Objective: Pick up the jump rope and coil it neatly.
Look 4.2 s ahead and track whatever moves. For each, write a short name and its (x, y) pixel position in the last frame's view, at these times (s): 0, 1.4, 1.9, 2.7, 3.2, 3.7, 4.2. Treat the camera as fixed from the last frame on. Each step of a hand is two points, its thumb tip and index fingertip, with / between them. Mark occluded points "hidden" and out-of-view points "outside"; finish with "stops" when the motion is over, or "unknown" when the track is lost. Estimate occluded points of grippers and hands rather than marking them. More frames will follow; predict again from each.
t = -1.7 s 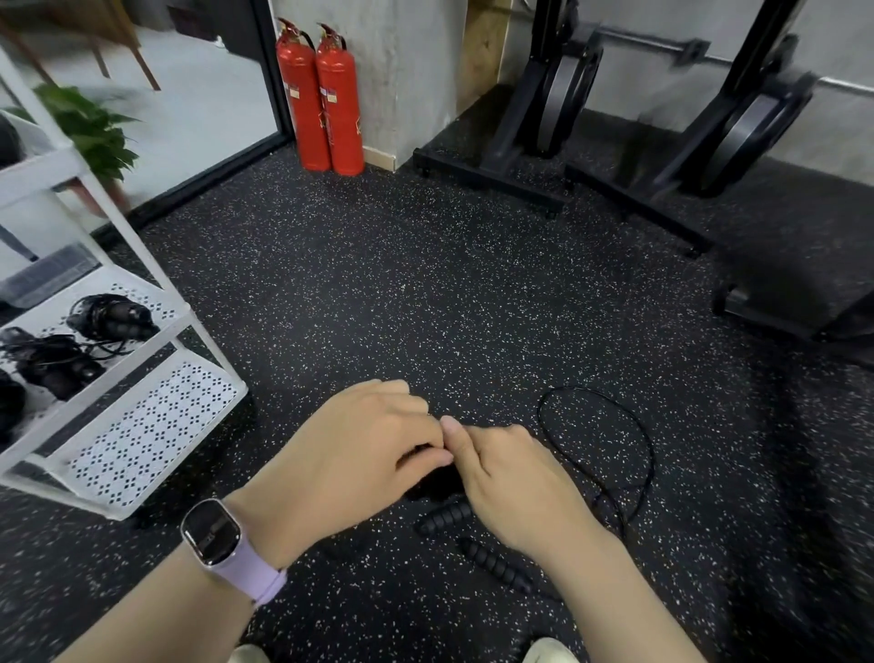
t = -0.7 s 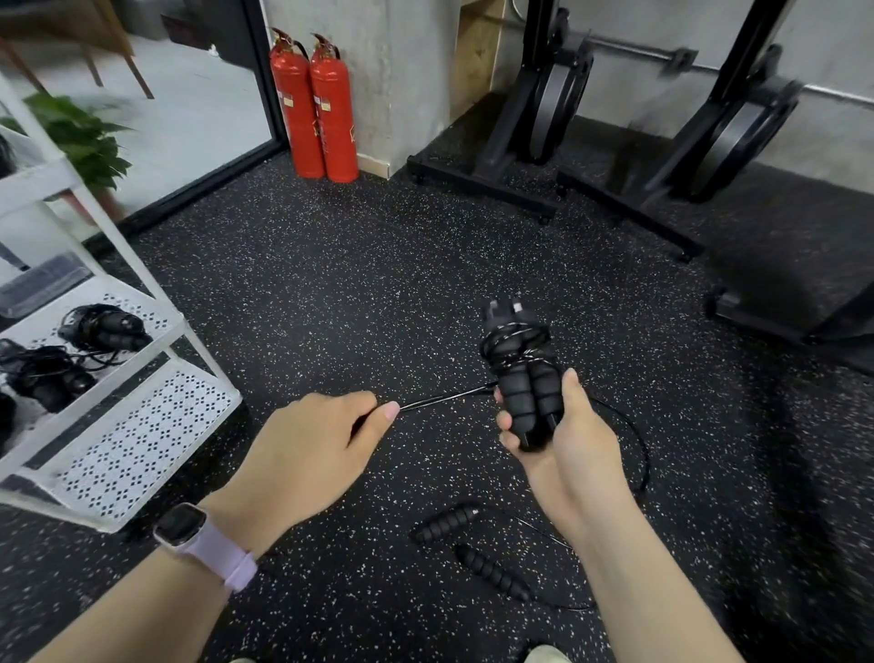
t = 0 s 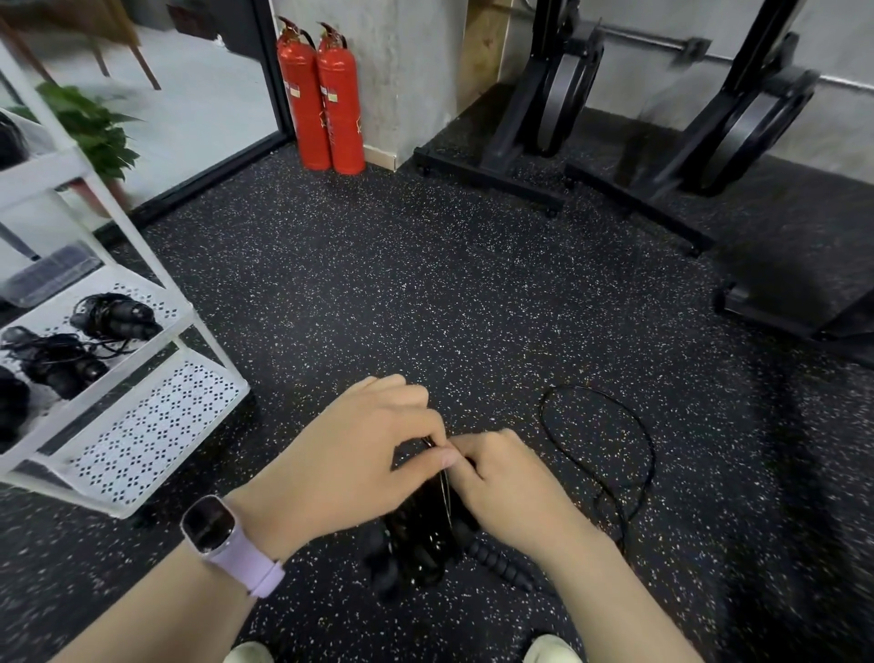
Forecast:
black jump rope: (421, 533) (435, 526) (417, 535) (493, 401) (460, 529) (465, 425) (471, 386)
left hand: (459, 447)/(443, 459) (480, 508)/(444, 479) (470, 432)/(422, 456) (435, 433)/(412, 439) (467, 496)/(397, 472) (436, 433)/(432, 440) (424, 390)/(440, 390)
right hand: (433, 441)/(465, 487) (439, 433)/(469, 465) (450, 393)/(443, 464) (539, 361)/(541, 401) (464, 432)/(493, 478) (495, 381)/(480, 421) (503, 396)/(491, 400)

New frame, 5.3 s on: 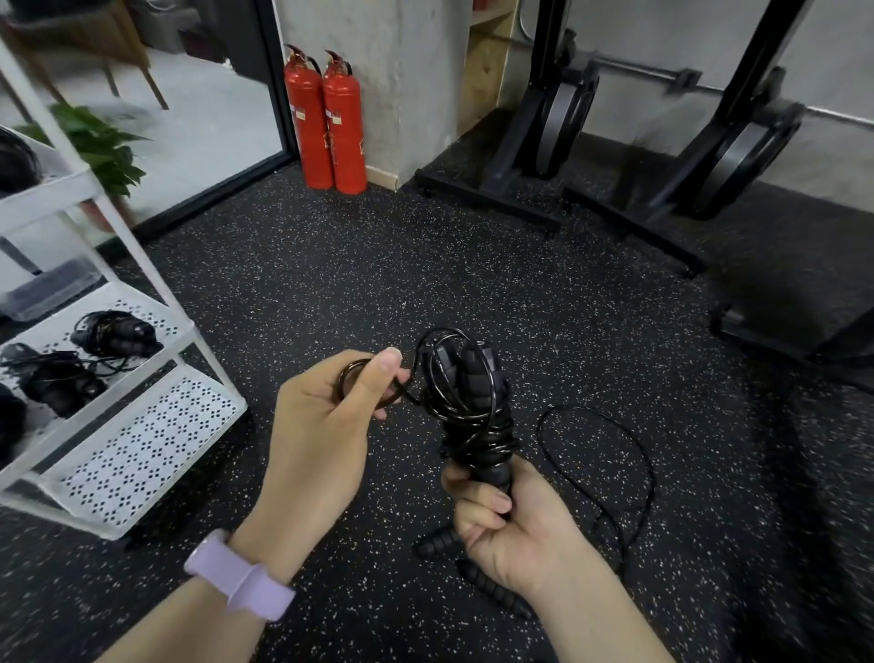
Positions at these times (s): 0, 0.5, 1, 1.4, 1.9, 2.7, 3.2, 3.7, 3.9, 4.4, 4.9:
black jump rope: (468, 403) (458, 421) (449, 437) (478, 409) (479, 443) (528, 419) (545, 399) (559, 397) (522, 428) (444, 551) (476, 402)
left hand: (388, 354)/(410, 378) (387, 363)/(414, 367) (345, 338)/(417, 376) (392, 364)/(421, 444) (396, 391)/(395, 455) (392, 403)/(374, 429) (507, 532)/(489, 536) (418, 494)/(378, 525) (442, 457)/(404, 488) (434, 456)/(407, 469) (447, 434)/(460, 473)
right hand: (480, 451)/(471, 459) (476, 462)/(469, 473) (464, 470)/(459, 493) (490, 445)/(479, 461) (510, 457)/(521, 465) (596, 407)/(569, 442) (594, 414)/(574, 428) (629, 398)/(587, 417) (585, 393)/(568, 435) (459, 462)/(473, 508) (503, 424)/(490, 423)

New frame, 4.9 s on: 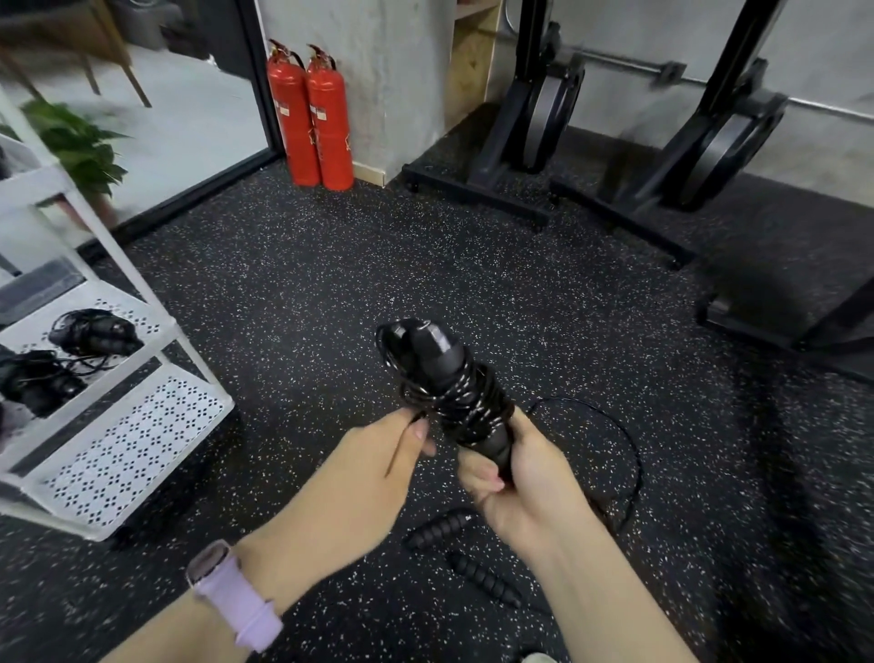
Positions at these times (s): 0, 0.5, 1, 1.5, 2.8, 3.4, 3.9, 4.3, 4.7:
black jump rope: (451, 390) (425, 385) (435, 377) (440, 393) (420, 415) (415, 413) (409, 419) (390, 413) (365, 380)
left hand: (421, 422)/(434, 460) (407, 423)/(433, 440) (410, 415)/(419, 424) (431, 443)/(456, 434) (428, 444)/(399, 434) (394, 418)/(412, 428) (366, 389)/(393, 430) (384, 382)/(399, 407) (340, 351)/(382, 363)
right hand: (480, 411)/(466, 410) (472, 389)/(427, 402) (439, 416)/(419, 416) (446, 425)/(434, 434) (429, 431)/(443, 455) (423, 425)/(432, 451) (425, 431)/(436, 455) (434, 404)/(436, 443) (435, 399)/(435, 446)

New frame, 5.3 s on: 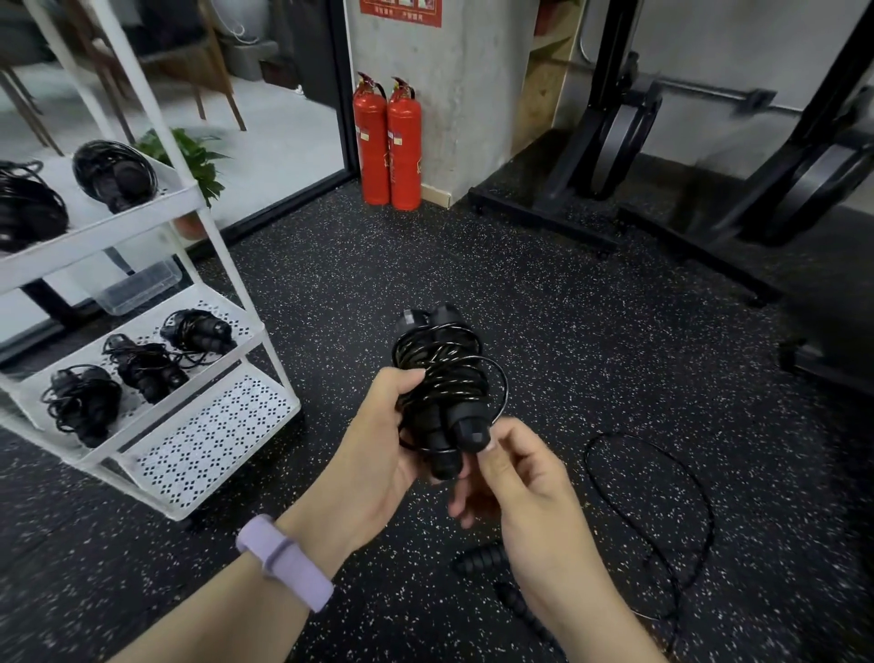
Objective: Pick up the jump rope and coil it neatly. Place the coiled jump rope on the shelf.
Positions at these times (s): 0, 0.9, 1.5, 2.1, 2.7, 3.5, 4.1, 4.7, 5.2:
black jump rope: (444, 387) (138, 304) hidden hidden outside outside outside hidden hidden
left hand: (419, 368)/(471, 397) (110, 271)/(193, 292) unknown
right hand: (477, 433)/(461, 461) (165, 297)/(158, 255) unknown

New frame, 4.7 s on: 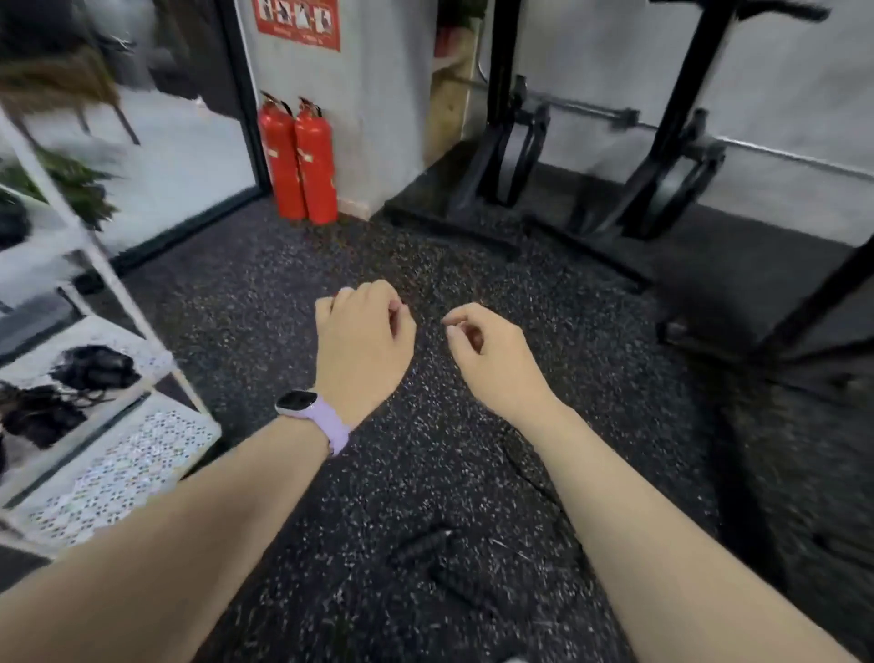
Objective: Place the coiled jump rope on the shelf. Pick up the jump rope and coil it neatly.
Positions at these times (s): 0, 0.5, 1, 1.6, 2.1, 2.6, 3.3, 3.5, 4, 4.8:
black jump rope: (457, 577) (457, 577) (457, 571) (457, 559) (464, 471) (444, 444) (417, 485) (433, 485) (455, 451) (386, 450)
left hand: (400, 307)/(398, 317) (447, 471)/(443, 471) (444, 558)/(426, 538) (454, 554)/(449, 558) (480, 488)/(478, 471) (473, 443)/(472, 433) (400, 454)/(394, 509) (344, 386)/(375, 404) (373, 383)/(390, 448) (411, 421)/(399, 471)
right hand: (454, 331)/(445, 327) (500, 517)/(495, 514) (480, 611)/(485, 583) (480, 574)/(464, 553) (479, 476)/(468, 476) (457, 396)/(433, 390) (396, 476)/(385, 461) (407, 492)/(403, 480) (452, 465)/(400, 449) (375, 512)/(398, 429)

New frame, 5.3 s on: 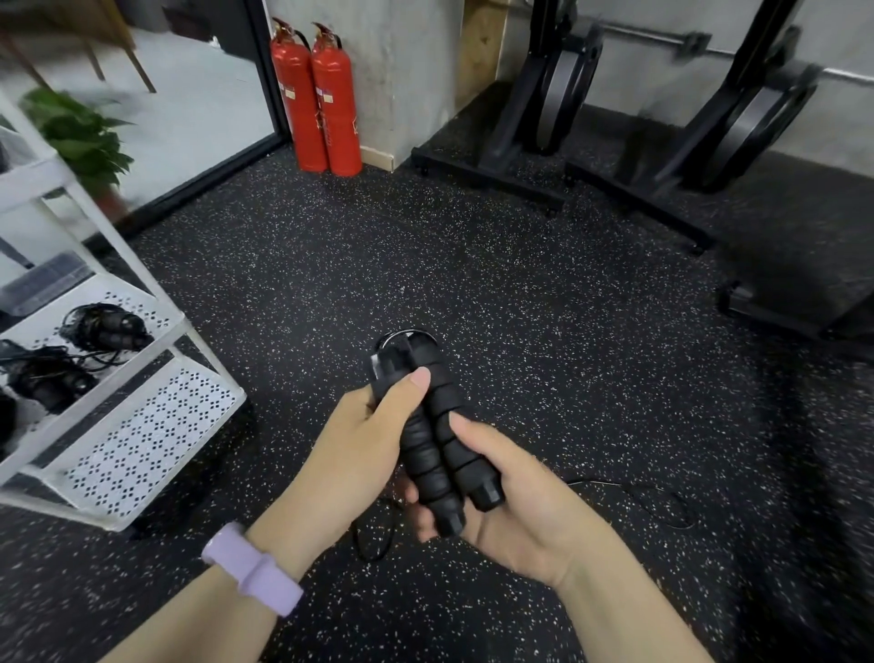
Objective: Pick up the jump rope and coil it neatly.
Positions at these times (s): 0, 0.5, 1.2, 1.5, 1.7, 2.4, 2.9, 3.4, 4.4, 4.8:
black jump rope: (433, 431) (414, 420) (431, 411) (454, 397) (472, 386) (449, 402) (441, 459) (410, 535) (473, 387) (445, 434)
left hand: (429, 361)/(443, 417) (439, 376)/(419, 463) (440, 375)/(419, 426) (446, 394)/(441, 429) (433, 414)/(447, 418) (411, 403)/(428, 444) (428, 446)/(406, 450) (445, 431)/(407, 480) (434, 433)/(431, 469) (438, 449)/(399, 455)
right hand: (436, 415)/(389, 451) (411, 463)/(435, 434) (456, 404)/(399, 437) (475, 394)/(423, 431) (488, 391)/(441, 434) (472, 394)/(452, 422) (437, 481)/(470, 475) (447, 452)/(440, 526) (519, 378)/(489, 414) (473, 416)/(480, 452)

